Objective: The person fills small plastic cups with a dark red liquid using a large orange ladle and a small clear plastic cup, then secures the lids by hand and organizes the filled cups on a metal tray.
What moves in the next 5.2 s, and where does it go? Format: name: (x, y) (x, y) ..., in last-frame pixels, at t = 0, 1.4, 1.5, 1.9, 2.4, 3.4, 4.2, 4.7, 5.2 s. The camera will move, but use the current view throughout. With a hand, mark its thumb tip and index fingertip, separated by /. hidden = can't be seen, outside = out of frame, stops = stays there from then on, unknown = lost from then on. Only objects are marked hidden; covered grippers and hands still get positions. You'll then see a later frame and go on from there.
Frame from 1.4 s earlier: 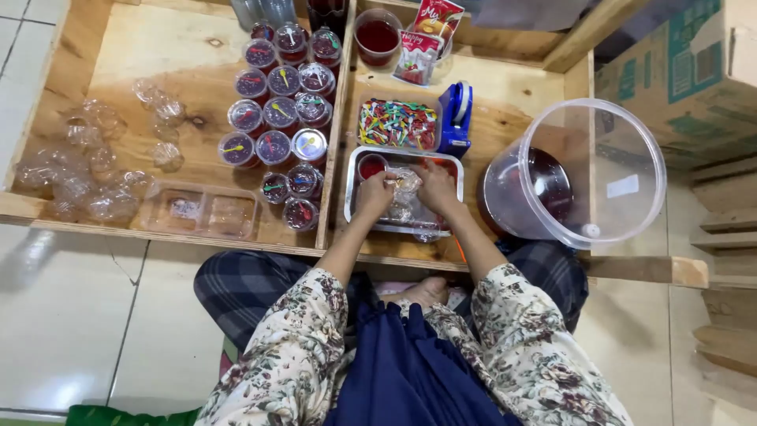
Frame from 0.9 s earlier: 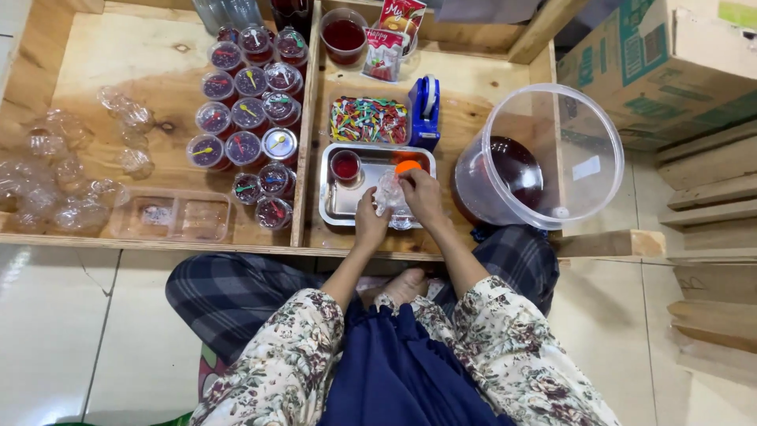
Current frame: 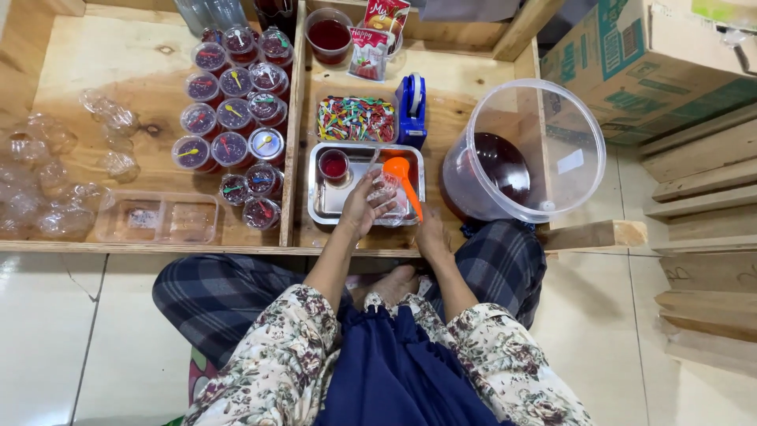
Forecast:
orange plastic ladle: (406, 186) (503, 152) (500, 163) (503, 194) (500, 153) (513, 166) (506, 153) (493, 186) (494, 150)
small clear plastic cup with hinged lid: (386, 194) (424, 180) (425, 182) (428, 185) (423, 182) (420, 185) (420, 188) (421, 190) (413, 193)
left hand: (369, 174)/(378, 170) (405, 152)/(428, 161) (405, 151)/(430, 162) (409, 154)/(432, 164) (405, 154)/(425, 167) (403, 157)/(420, 169) (403, 161)/(420, 172) (402, 163)/(419, 173) (394, 163)/(412, 173)
right hand: (422, 223)/(417, 204) (525, 157)/(525, 158) (526, 163)/(524, 164) (527, 177)/(524, 184) (515, 161)/(521, 157) (539, 158)/(536, 163) (527, 156)/(525, 159) (518, 173)/(515, 177) (514, 153)/(517, 159)

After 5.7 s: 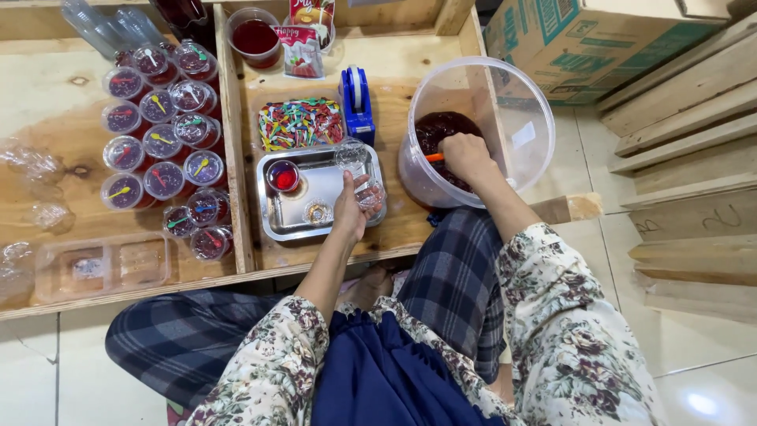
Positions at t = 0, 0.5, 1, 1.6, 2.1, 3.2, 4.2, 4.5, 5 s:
orange plastic ladle: (434, 157) (439, 145) (471, 130) (493, 126) (461, 145) (443, 163) (474, 160) (456, 168) (425, 177)
small clear plastic cup with hinged lid: (369, 196) (366, 198) (371, 196) (394, 164) (397, 159) (386, 169) (396, 170) (395, 170) (383, 170)
left hand: (343, 171)/(366, 177) (340, 170)/(364, 177) (345, 170)/(368, 176) (364, 139)/(390, 144) (368, 136)/(398, 139) (359, 143)/(383, 153) (373, 146)/(401, 150) (370, 148)/(399, 152) (355, 147)/(384, 155)
right hand: (451, 153)/(448, 156) (462, 145)/(458, 146) (487, 112)/(491, 114) (589, 100)/(567, 119) (539, 135)/(532, 143) (457, 156)/(456, 155) (576, 155)/(556, 159) (537, 176)/(522, 180) (493, 212)/(484, 207)

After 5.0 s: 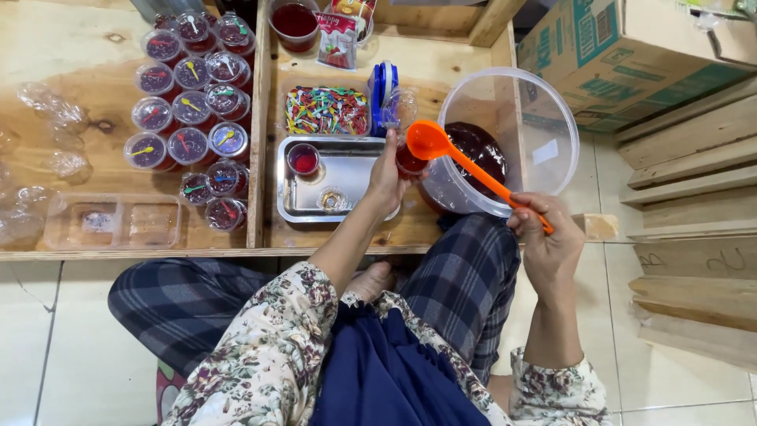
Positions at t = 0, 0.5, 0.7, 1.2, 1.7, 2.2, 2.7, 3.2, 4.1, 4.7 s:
orange plastic ladle: (461, 161) (417, 154) (390, 159) (383, 170) (382, 192) stops
small clear plastic cup with hinged lid: (410, 159) (361, 160) (333, 171) (333, 189) (354, 205) (353, 202) (355, 193) (364, 195) stops
left hand: (388, 131)/(413, 145) (333, 136)/(360, 143) (307, 148)/(333, 153) (306, 171)/(331, 169) (319, 178)/(356, 184) (350, 185)/(358, 186) (352, 182)/(351, 171) (365, 189)/(360, 175) (368, 187)/(365, 172) (353, 179)/(358, 170)
right hand: (522, 202)/(512, 198) (471, 203)/(459, 194) (414, 184)/(411, 178) (390, 220)/(388, 209) (372, 175)/(364, 161) (361, 195)/(357, 196) (359, 188)/(357, 175) (369, 187)/(371, 180) (375, 183)/(377, 176) (366, 192)/(368, 178)

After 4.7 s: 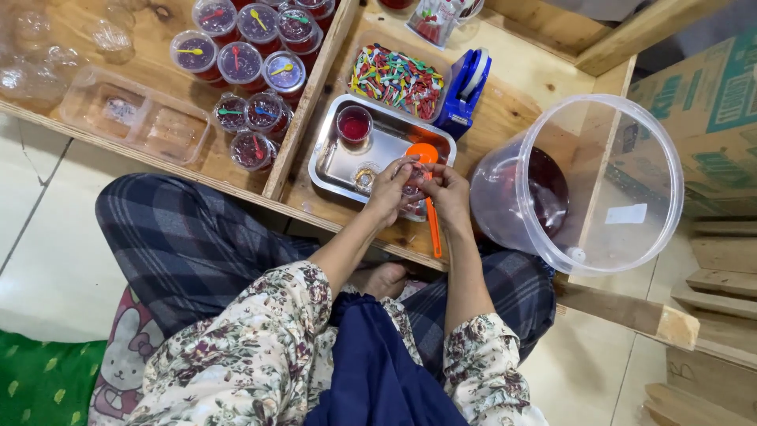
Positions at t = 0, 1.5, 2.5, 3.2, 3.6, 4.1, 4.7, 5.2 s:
small clear plastic cup with hinged lid: (414, 183) (371, 156) (359, 168) (356, 176) (355, 168) (333, 151) (279, 88) outside
tiny yellow plastic spoon: hidden (408, 105) (434, 86) hidden hidden (327, 150) (275, 82) outside
left hand: (409, 163)/(417, 156) (369, 142)/(374, 135) (356, 147)/(364, 137) (353, 152)/(359, 142) (352, 145)/(359, 135) (326, 129)/(335, 121) (272, 63)/(282, 56) outside/(268, 2)
right hand: (417, 181)/(424, 167) (413, 117)/(410, 103) (438, 93)/(446, 62) (451, 79)/(453, 74) (390, 112)/(393, 106) (331, 149)/(337, 140) (299, 88)/(301, 71) (290, 1)/outside

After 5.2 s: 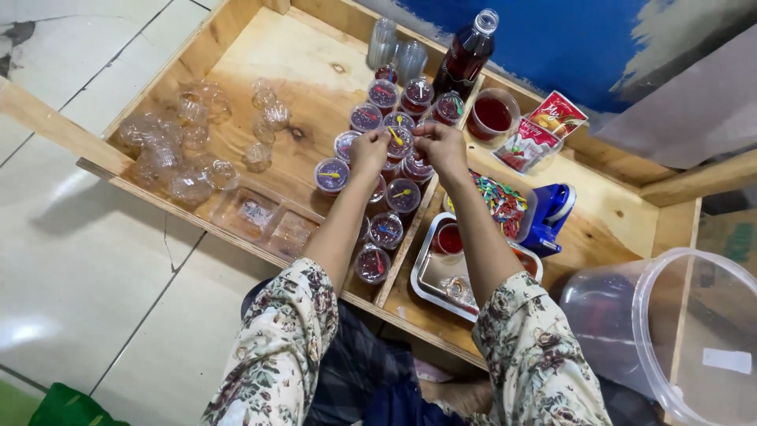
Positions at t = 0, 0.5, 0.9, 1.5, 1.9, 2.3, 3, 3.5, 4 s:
orange plastic ladle: (510, 282) (510, 282) (510, 282) (510, 282) (510, 282) (510, 282) (502, 280) (591, 290) (589, 333)
small clear plastic cup with hinged lid: (397, 141) (399, 112) (400, 113) (398, 126) stops
small clear plastic cup with hinged lid: (458, 289) (458, 289) (458, 289) (458, 289) (458, 289) (458, 289) (451, 276) (465, 281) (478, 294)
tiny yellow plastic spoon: (395, 136) (398, 109) (398, 110) (398, 123) stops
left hand: (393, 136)/(392, 138) (393, 115)/(388, 112) (393, 119)/(388, 115) (389, 115)/(380, 108) (421, 141)/(424, 128) (467, 263)/(481, 256) (464, 287)/(467, 283) (480, 281)/(474, 271) (503, 296)/(504, 276)
right hand: (416, 142)/(416, 132) (419, 127)/(412, 108) (428, 128)/(410, 111) (438, 132)/(423, 110) (478, 160)/(467, 137) (508, 278)/(500, 261) (511, 330)/(518, 305) (637, 373)/(645, 348) (653, 374)/(633, 348)

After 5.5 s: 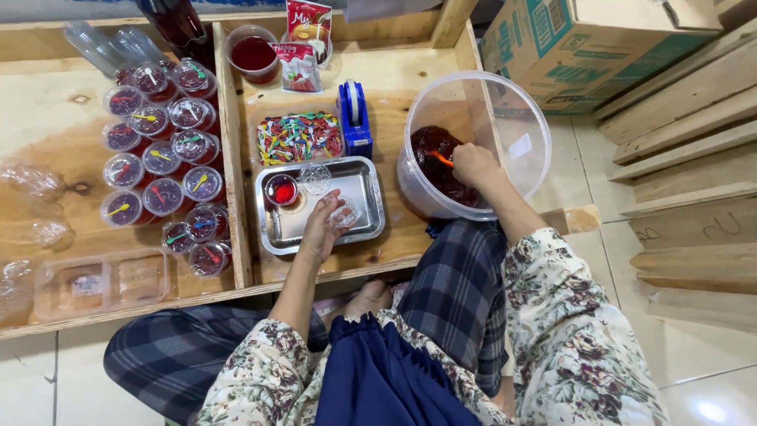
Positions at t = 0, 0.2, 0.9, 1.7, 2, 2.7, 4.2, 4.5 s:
orange plastic ladle: (441, 159) (441, 185) (451, 166) (451, 151) (438, 185) (470, 157) (441, 143) (436, 160)
small clear plastic cup with hinged lid: (343, 214) (344, 217) (344, 218) (345, 225) (347, 226) stops
left hand: (334, 198)/(336, 191) (338, 199)/(340, 192) (336, 203)/(338, 197) (321, 203)/(342, 203) (321, 204)/(345, 204) (324, 205)/(349, 207) stops
right hand: (462, 167)/(462, 166) (459, 183)/(458, 182) (472, 165)/(473, 168) (466, 157)/(468, 157) (452, 188)/(450, 184) (490, 149)/(490, 155) (463, 150)/(463, 152) (460, 161)/(459, 162)

